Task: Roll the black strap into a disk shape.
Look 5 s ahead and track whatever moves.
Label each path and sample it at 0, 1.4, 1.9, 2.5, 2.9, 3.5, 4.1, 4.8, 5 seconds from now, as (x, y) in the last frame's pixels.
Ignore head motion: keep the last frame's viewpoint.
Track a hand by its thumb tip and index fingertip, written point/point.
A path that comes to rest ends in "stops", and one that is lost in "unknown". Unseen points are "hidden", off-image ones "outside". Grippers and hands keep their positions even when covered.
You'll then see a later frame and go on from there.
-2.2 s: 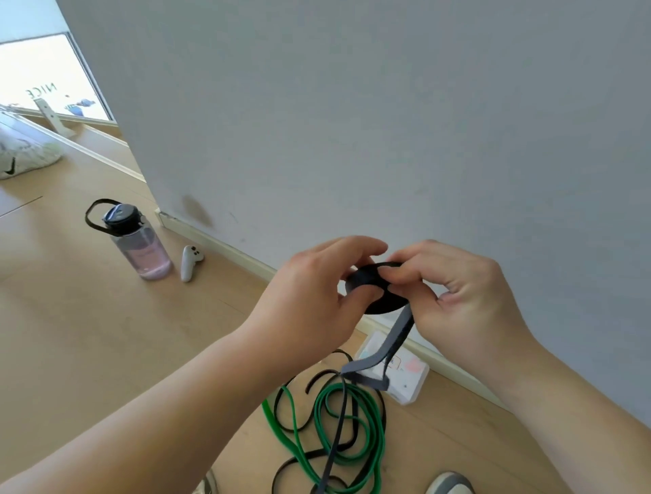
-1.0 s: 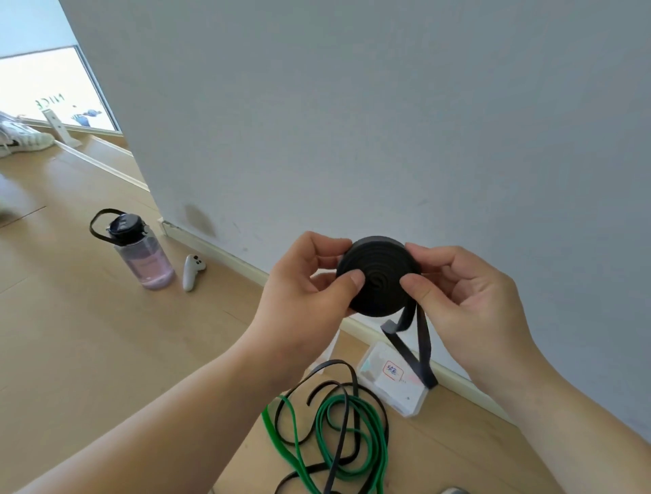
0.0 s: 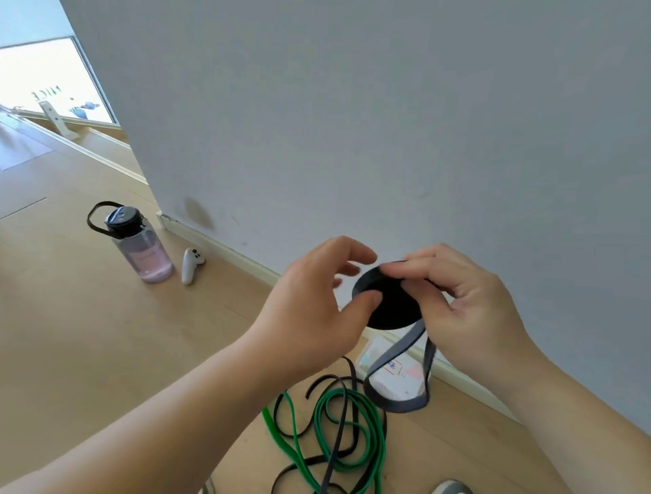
wide black strap: (390, 299) (383, 295) (379, 285) (379, 310) (388, 298) (387, 297) (387, 336) (373, 285) (385, 296)
left hand: (373, 291)/(376, 262) (367, 293)/(380, 252) (352, 273)/(364, 241) (359, 296)/(377, 265) (359, 291)/(368, 260) (362, 284)/(365, 253) (378, 317)/(385, 287) (347, 265)/(354, 239) (362, 279)/(362, 255)
right hand: (407, 280)/(381, 270) (399, 290)/(389, 271) (408, 284)/(406, 251) (394, 298)/(393, 277) (416, 277)/(404, 259) (415, 269)/(409, 255) (396, 299)/(390, 287) (401, 271)/(405, 246) (414, 267)/(410, 250)

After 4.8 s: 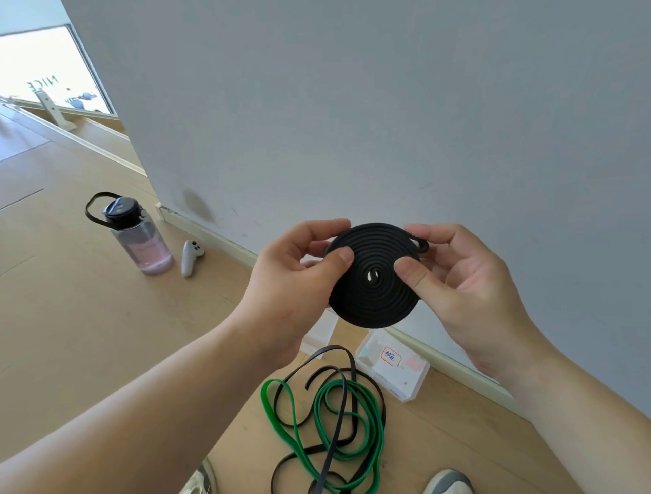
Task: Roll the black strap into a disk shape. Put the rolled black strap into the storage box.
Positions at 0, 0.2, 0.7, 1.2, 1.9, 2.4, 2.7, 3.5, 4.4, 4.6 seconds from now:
wide black strap: (373, 275) (385, 286) (385, 311) (388, 327) (284, 331) (274, 338) (266, 325) (285, 324) (293, 342) (292, 346)
translucent white storage box: (319, 334) (319, 334) (319, 334) (319, 334) (319, 334) (285, 306) (281, 298) (288, 300) (283, 322) (283, 322)
left hand: (347, 255)/(354, 229) (362, 269)/(363, 245) (364, 284)/(385, 258) (368, 303)/(376, 292) (272, 319)/(276, 308) (260, 332)/(259, 322) (252, 319)/(249, 311) (275, 314)/(282, 302) (288, 328)/(299, 320) (287, 328)/(295, 326)
right hand: (402, 260)/(406, 235) (415, 257)/(410, 240) (401, 277)/(403, 251) (385, 289)/(383, 284) (303, 309)/(305, 310) (309, 335)/(308, 317) (307, 312)/(312, 305) (306, 285)/(313, 281) (301, 325)/(300, 320) (298, 330)/(300, 325)

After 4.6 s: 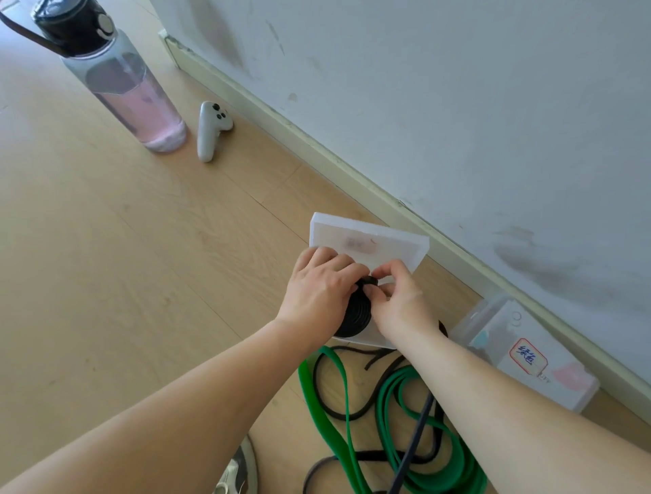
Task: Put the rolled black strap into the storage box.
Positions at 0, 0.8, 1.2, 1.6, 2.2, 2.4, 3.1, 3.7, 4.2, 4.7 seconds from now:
wide black strap: (356, 310) (345, 326) (343, 329) (341, 327) (335, 329) stops
left hand: (352, 280)/(365, 277) (322, 315)/(348, 300) (336, 348)/(351, 297) (338, 333)/(350, 288) (329, 294)/(340, 291) (326, 303)/(339, 304) (336, 339)/(340, 290) (325, 339)/(340, 305) (325, 337)/(332, 292) (331, 329)/(336, 286)
right hand: (370, 283)/(375, 276) (367, 290)/(365, 300) (357, 314)/(356, 291) (354, 310)/(360, 291) (358, 319)/(359, 289) (361, 325)/(355, 300) (352, 330)/(353, 295) (365, 354)/(366, 311) (357, 352)/(359, 302) (350, 355)/(358, 300)

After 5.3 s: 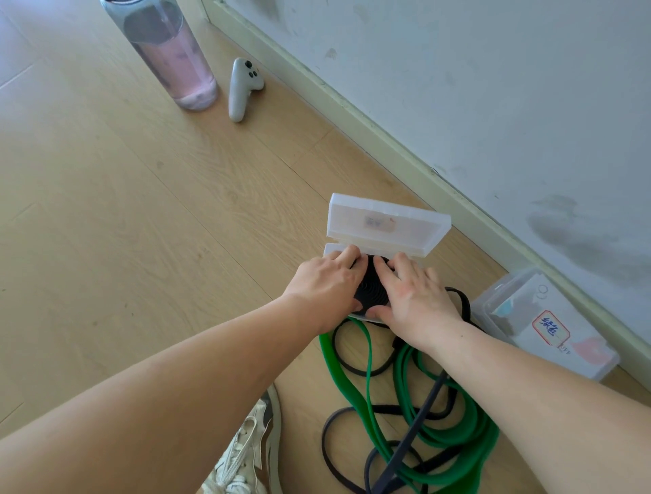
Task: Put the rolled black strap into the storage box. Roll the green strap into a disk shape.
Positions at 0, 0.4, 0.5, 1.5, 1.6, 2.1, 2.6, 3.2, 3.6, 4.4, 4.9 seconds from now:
wide black strap: (371, 286) (368, 285) (390, 234) stops
translucent white storage box: (381, 252) (381, 253) (380, 255) (440, 199) stops
green strap: (420, 412) (420, 412) (420, 412) (426, 405) (425, 407) (444, 414) hidden hidden hidden hidden hidden
left hand: (366, 298)/(365, 252) (354, 289)/(360, 267) (357, 291)/(358, 255) (369, 311)/(358, 292) (376, 313)/(354, 299) (393, 324)/(389, 304) outside unknown
right hand: (365, 303)/(376, 251) (383, 291)/(387, 262) (390, 279)/(395, 249) (429, 297)/(436, 292) (444, 308)/(456, 302) (397, 332)/(393, 299) unknown

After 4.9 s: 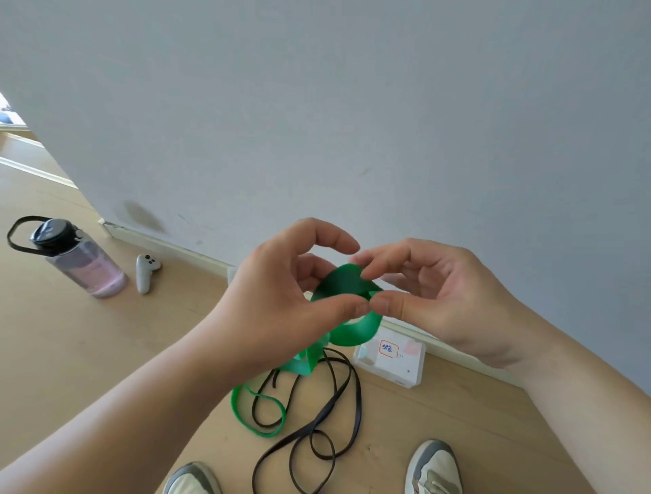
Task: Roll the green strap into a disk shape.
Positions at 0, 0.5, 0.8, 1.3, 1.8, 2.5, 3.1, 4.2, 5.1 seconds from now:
green strap: (338, 316) (360, 279) (349, 243) (336, 280) (337, 246) (341, 302) (343, 287) (387, 286) (363, 316)
left hand: (364, 306)/(355, 251) (362, 313)/(354, 234) (332, 272)/(323, 212) (345, 297)/(339, 250) (317, 272)/(309, 227) (352, 330)/(350, 283) (354, 295)/(350, 255) (380, 326)/(364, 308) (394, 354)/(371, 299)
right hand: (369, 304)/(368, 279) (391, 252)/(403, 243) (412, 255)/(422, 248) (362, 293)/(360, 270) (411, 244)/(407, 239) (367, 268)/(365, 263) (363, 305)/(388, 278) (425, 257)/(422, 248) (387, 289)/(384, 270)

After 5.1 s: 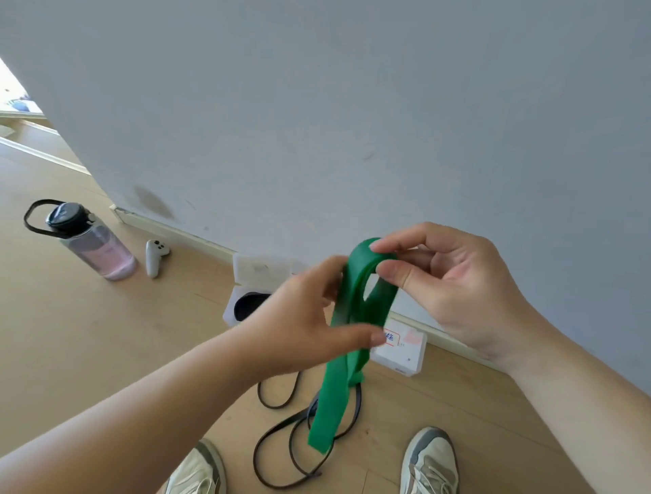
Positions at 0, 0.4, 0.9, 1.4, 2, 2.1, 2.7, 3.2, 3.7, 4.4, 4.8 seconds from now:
green strap: (358, 295) (369, 239) (357, 309) (364, 279) (362, 350) (369, 319) (370, 347) (397, 348) (381, 338) (365, 353) (380, 355)
left hand: (387, 333)/(368, 281) (341, 273)/(333, 233) (359, 334)/(373, 276) (372, 296)/(353, 262) (400, 319)/(372, 253) (396, 345)/(380, 264) (383, 289)/(376, 273) (396, 318)/(367, 232) (406, 309)/(376, 257) (372, 281)/(377, 262) (353, 283)/(360, 235)
right hand: (382, 269)/(378, 250) (422, 257)/(425, 242) (377, 267)/(371, 245) (403, 297)/(406, 274) (384, 277)/(378, 263) (400, 260)/(397, 251) (366, 302)/(376, 269) (407, 256)/(399, 250) (403, 255)/(398, 243) (374, 300)/(380, 273) (401, 265)/(382, 253)

